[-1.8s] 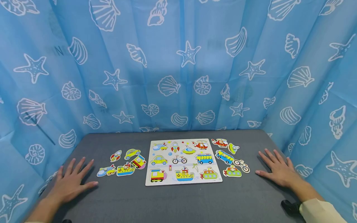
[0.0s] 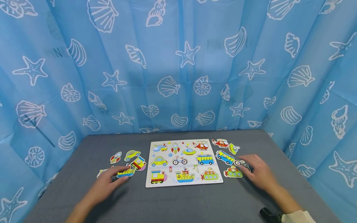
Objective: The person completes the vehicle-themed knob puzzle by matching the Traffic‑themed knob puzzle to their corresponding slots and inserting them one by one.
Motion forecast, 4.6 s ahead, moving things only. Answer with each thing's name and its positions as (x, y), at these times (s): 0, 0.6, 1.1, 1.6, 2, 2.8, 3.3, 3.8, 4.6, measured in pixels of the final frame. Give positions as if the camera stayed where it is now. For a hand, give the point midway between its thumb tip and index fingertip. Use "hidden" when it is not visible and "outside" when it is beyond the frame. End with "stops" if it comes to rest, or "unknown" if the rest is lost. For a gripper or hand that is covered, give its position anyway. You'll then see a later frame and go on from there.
blue and yellow bus puzzle piece: (225, 157) (225, 157) (225, 157) (225, 157) (225, 157) (225, 157) (222, 157) (216, 158) (209, 159)
left hand: (133, 172) (136, 165) (144, 169) (151, 173) (153, 175) (155, 179) stops
right hand: (242, 162) (234, 154) (232, 151) (228, 153) (229, 154) (228, 156) (226, 156) (218, 157) (211, 158)

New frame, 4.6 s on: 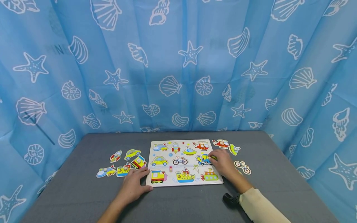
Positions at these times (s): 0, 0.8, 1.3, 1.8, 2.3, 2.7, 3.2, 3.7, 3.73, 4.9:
yellow-green flying saucer puzzle piece: (234, 149) (234, 149) (234, 149) (234, 149) (234, 149) (233, 149) (233, 149) (233, 149) (234, 149) (224, 149)
right hand: (212, 158) (207, 159) (207, 159) (211, 157) (222, 149) (229, 147) (237, 149) (239, 150) (239, 150) (228, 149)

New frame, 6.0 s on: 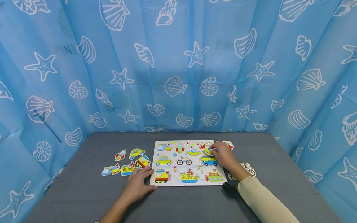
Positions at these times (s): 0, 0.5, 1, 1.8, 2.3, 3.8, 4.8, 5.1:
yellow-green flying saucer puzzle piece: (209, 151) (201, 152) (196, 153) stops
right hand: (214, 150) (207, 151) (201, 151) (197, 151) (196, 151) (210, 159) (236, 165) (242, 165)

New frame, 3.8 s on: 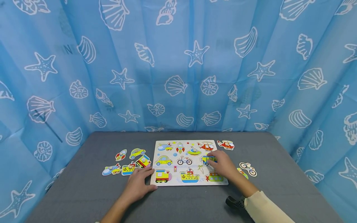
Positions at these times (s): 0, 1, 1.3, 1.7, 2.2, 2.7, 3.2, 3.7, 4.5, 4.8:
bicycle puzzle piece: (248, 168) (248, 168) (248, 168) (248, 168) (248, 168) (246, 167) (240, 162) (230, 157) (216, 156) (211, 155)
right hand: (211, 159) (236, 164) (243, 165) (250, 166) (251, 167) (250, 166) (243, 160) (232, 155) (217, 155) (212, 154)

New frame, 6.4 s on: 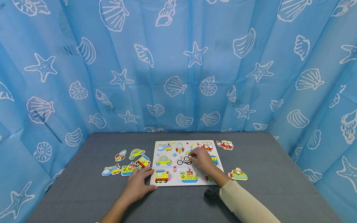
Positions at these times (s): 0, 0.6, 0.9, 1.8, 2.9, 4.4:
bicycle puzzle piece: (191, 159) (186, 161) stops
right hand: (192, 158) (187, 159) (186, 159) (185, 160) (202, 159) (232, 172)

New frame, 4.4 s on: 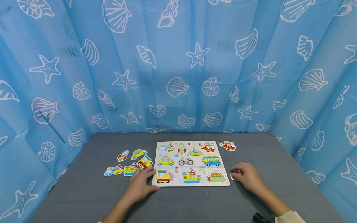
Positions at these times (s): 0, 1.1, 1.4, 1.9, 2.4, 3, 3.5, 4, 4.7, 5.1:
yellow submarine puzzle piece: (238, 176) (240, 175) (240, 172) (232, 170) (225, 173) (220, 177) (217, 177) stops
right hand: (235, 173) (242, 174) (243, 171) (234, 169) (228, 171) (223, 174) (220, 174) (218, 175) stops

